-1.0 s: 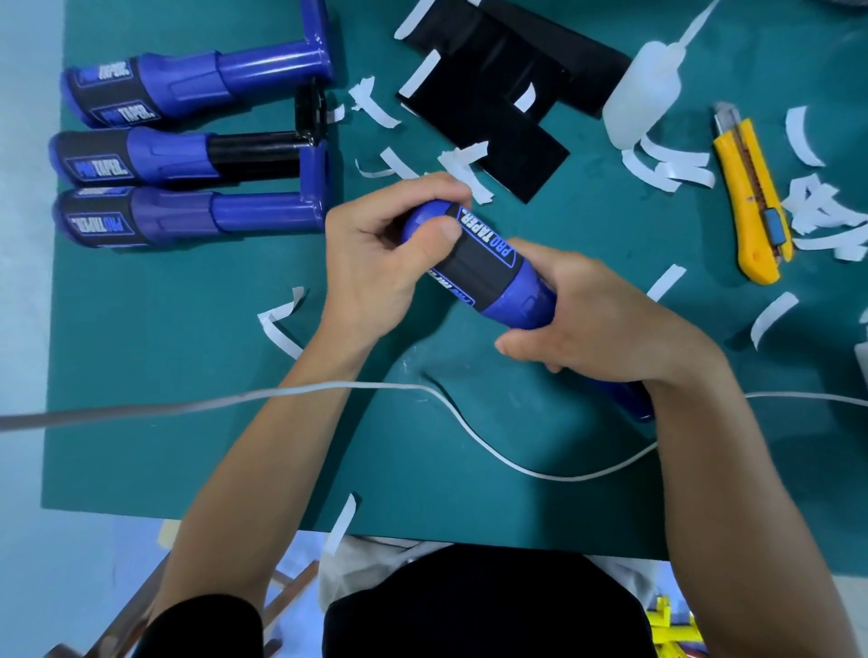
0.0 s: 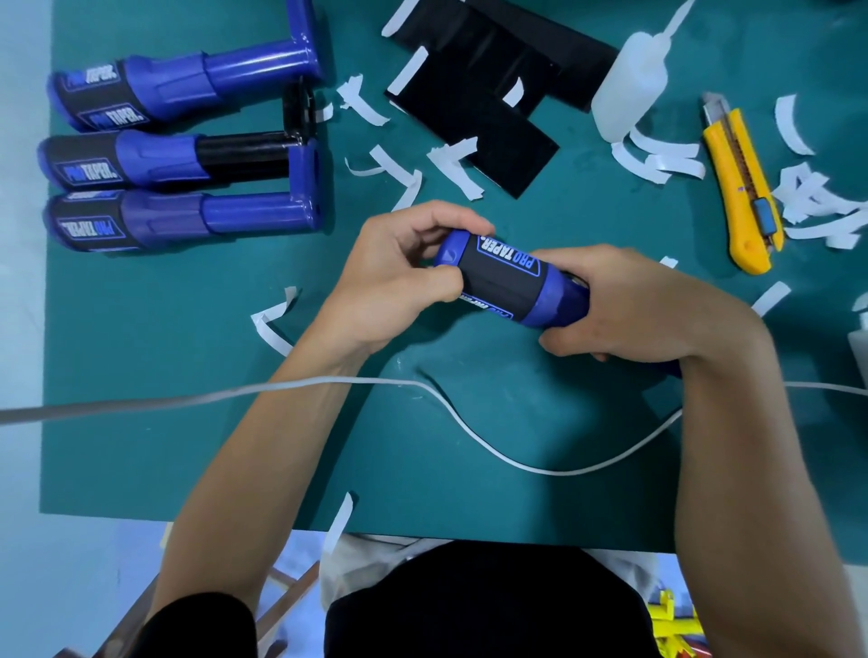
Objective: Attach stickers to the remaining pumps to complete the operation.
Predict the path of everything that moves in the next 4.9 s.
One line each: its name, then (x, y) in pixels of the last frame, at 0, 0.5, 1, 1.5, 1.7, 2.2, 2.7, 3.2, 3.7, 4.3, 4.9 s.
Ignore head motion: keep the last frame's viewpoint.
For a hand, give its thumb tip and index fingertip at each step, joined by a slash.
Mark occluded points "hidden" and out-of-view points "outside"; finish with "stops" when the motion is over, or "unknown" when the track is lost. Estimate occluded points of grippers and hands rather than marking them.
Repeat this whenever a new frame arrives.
blue ProTaper hand pump: (560, 298) (563, 298) (565, 300) (564, 299) (564, 299) (565, 297) (560, 299) (561, 294) (560, 285) (496, 280) (218, 99)
left hand: (450, 292)/(485, 235) (451, 285)/(484, 235) (448, 292)/(485, 239) (465, 274)/(487, 240) (465, 222)/(485, 241) (507, 273)/(488, 240) (475, 239)/(486, 223) (499, 246)/(493, 201) (467, 231)/(473, 184) (312, 180)/(372, 196) outside
right hand: (549, 336)/(515, 294) (552, 334)/(516, 291) (554, 340)/(513, 290) (550, 339)/(510, 289) (549, 340)/(511, 289) (544, 337)/(512, 291) (538, 342)/(501, 287) (532, 335)/(507, 285) (528, 321)/(517, 280) (486, 312)/(489, 268) (298, 130)/(211, 59)

